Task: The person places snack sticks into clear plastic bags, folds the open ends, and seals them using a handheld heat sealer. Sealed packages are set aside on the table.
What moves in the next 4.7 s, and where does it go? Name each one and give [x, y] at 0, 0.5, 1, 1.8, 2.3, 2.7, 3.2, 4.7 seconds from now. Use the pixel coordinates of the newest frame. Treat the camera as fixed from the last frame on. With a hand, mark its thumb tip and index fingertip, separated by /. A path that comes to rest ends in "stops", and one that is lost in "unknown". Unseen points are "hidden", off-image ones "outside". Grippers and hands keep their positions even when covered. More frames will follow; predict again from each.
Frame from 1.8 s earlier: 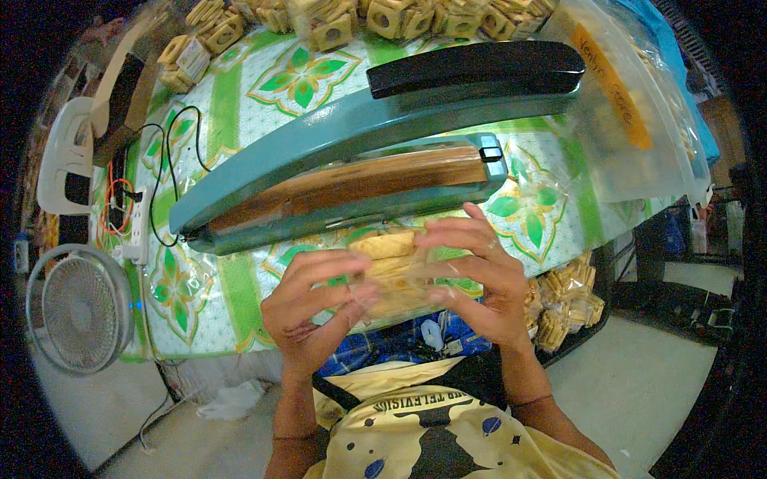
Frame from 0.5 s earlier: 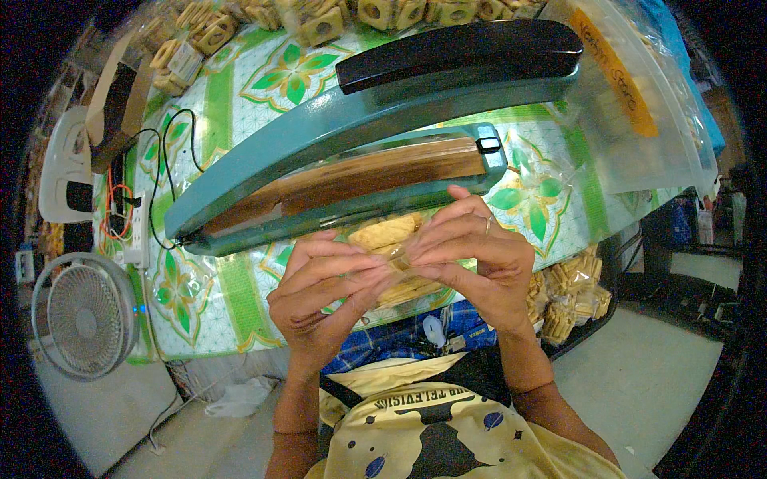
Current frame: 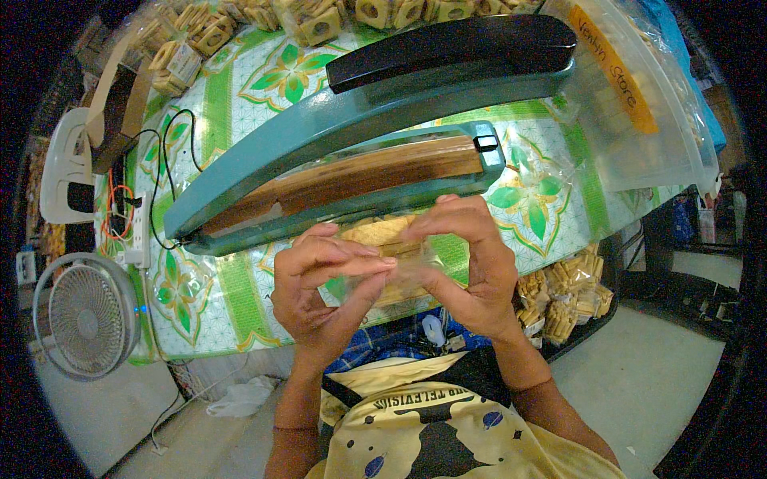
teal heat sealer with black handle: [354, 151] [354, 151] [354, 151] [354, 151] [354, 151] [339, 158] [339, 183] [339, 184]
clear bag of snack sticks: [386, 257] [384, 261] [388, 281] [401, 227] [399, 225] [400, 227] [400, 235] [391, 238]
left hand: [387, 273]/[369, 266] [367, 278]/[342, 263] [375, 278]/[376, 275] [330, 220]/[414, 199] [342, 225]/[411, 205] [340, 229]/[412, 207] [340, 232]/[410, 212] [332, 229]/[410, 207]
right hand: [413, 265]/[423, 244] [406, 268]/[387, 243] [418, 288]/[400, 267] [393, 154]/[372, 148] [417, 65]/[399, 42] [375, 63]/[404, 64] [398, 112]/[411, 123] [392, 103]/[417, 125]

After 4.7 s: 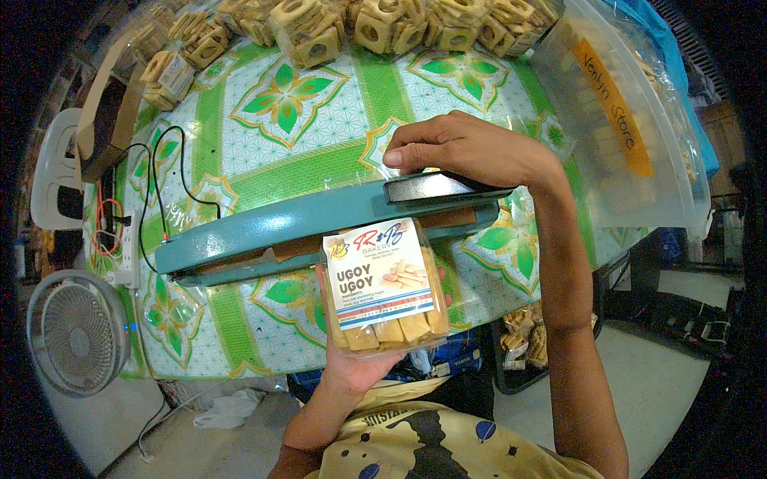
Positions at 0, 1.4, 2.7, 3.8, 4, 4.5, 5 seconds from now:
teal heat sealer with black handle: [330, 224] [319, 212] [330, 198] stops
clear bag of snack sticks: [381, 285] [391, 277] [369, 330] hidden hidden hidden hidden
clear bag of snack sticks: hidden hidden hidden [673, 173] [673, 173] [681, 169] [678, 300]
left hand: [323, 275]/[401, 254] [325, 279]/[383, 254] [334, 332]/[333, 329] [429, 299]/[433, 293] [431, 300]/[436, 295] [438, 300]/[444, 291] [476, 344]/[469, 304]
right hand: [389, 158]/[412, 174] [445, 131]/[447, 126] [441, 325]/[443, 316] [589, 308]/[580, 298] [691, 282]/[692, 271] [697, 147]/[702, 156] [735, 256]/[739, 259]

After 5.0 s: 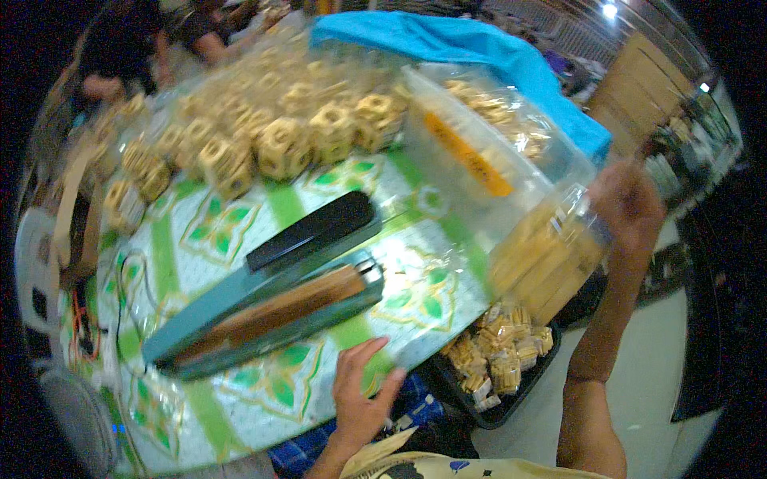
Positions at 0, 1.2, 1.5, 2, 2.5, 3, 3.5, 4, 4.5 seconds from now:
clear bag of snack sticks: [545, 257] [320, 385] [321, 381] [313, 381] [300, 378] [305, 375] [296, 378] [303, 381] [291, 380]
left hand: [402, 372]/[381, 340] [320, 412]/[300, 344] [332, 455]/[328, 410] [300, 437]/[290, 412] [285, 424]/[268, 410] [262, 360]/[258, 352] [260, 361]/[273, 346] [281, 394]/[277, 366] [209, 394]/[225, 363]
right hand: [591, 190]/[600, 189] [389, 403]/[361, 395] [379, 384]/[365, 377] [356, 383]/[353, 363] [328, 352]/[318, 342] [318, 331]/[315, 326] [356, 401]/[339, 386] [366, 390]/[352, 376] [375, 323]/[355, 307]

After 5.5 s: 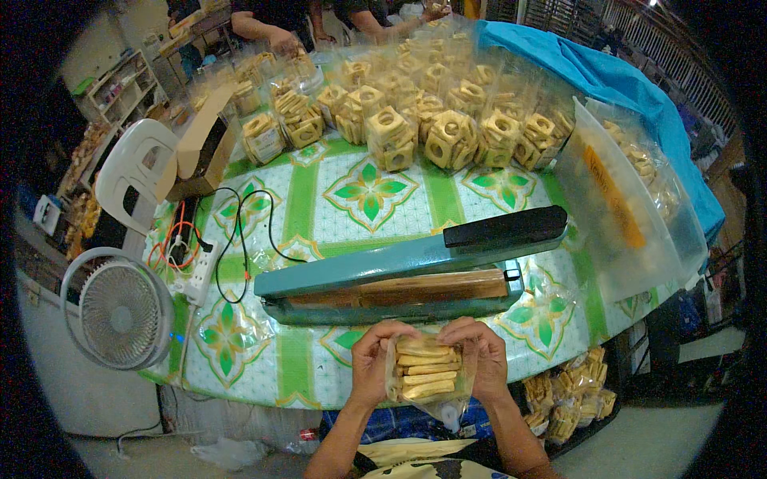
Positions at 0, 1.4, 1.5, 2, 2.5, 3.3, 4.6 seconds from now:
left hand: [391, 341]/[408, 342] [445, 355]/[460, 347] [437, 350]/[458, 342] [396, 327]/[409, 316] [399, 340]/[407, 331] [398, 360]/[412, 344] [407, 344]/[416, 344]
right hand: [476, 344]/[446, 343] [456, 346]/[446, 332] [448, 347]/[445, 335] [467, 344]/[468, 336] [459, 336]/[460, 336] [461, 338]/[461, 339] [401, 412]/[412, 370]

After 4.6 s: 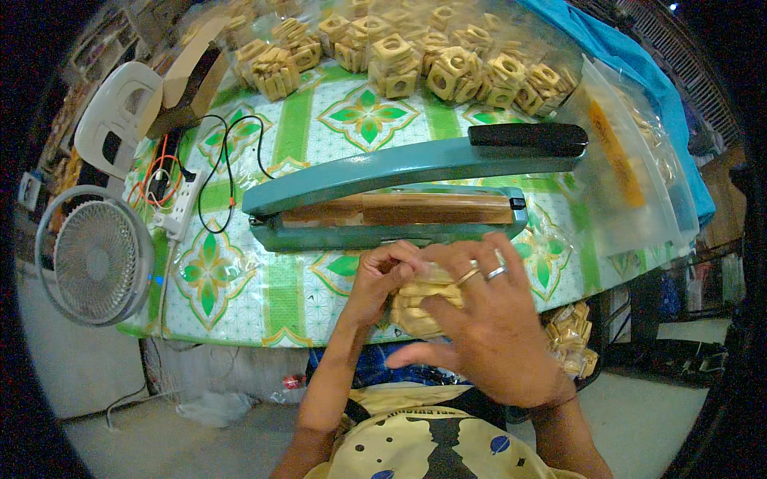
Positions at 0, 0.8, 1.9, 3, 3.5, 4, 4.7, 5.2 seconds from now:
clear bag of snack sticks: [424, 302] [427, 300] [407, 284] [409, 287] [424, 303] [423, 306] [431, 301] [430, 299]
left hand: [411, 267]/[418, 269] [391, 254]/[401, 258] [385, 284]/[370, 239] [421, 332]/[391, 259] [377, 313]/[395, 249] [391, 270]/[397, 262] [401, 267]/[412, 266] [402, 265]/[416, 263]
right hand: [412, 339]/[426, 288] [458, 350]/[497, 284] [405, 327]/[428, 250] [413, 328]/[429, 260] [458, 337]/[455, 245] [458, 273]/[451, 268] [475, 262]/[465, 261] [463, 274]/[472, 247]

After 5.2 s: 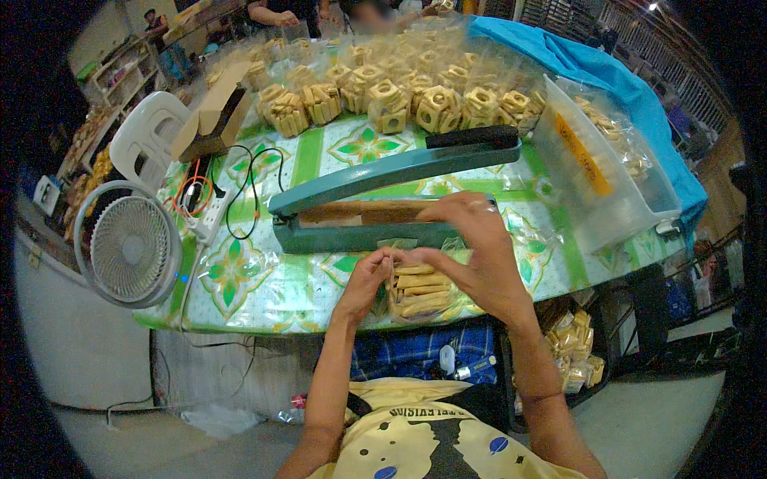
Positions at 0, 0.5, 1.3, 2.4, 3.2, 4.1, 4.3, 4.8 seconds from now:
clear bag of snack sticks: [419, 289] [419, 290] [419, 288] [424, 289] [424, 280] [419, 275] [420, 272] [421, 268]
left hand: [394, 258]/[406, 260] [399, 255]/[406, 255] [393, 248]/[396, 254] [405, 252]/[413, 258] [406, 237]/[402, 243] [404, 243]/[396, 218] [395, 254]/[387, 235] [417, 275]/[405, 254]
right hand: [430, 242]/[437, 223] [402, 242]/[408, 238] [446, 261]/[434, 261] [445, 254]/[438, 258] [454, 245]/[453, 246] [430, 297]/[443, 269] [434, 292]/[442, 270] [436, 289]/[441, 271]

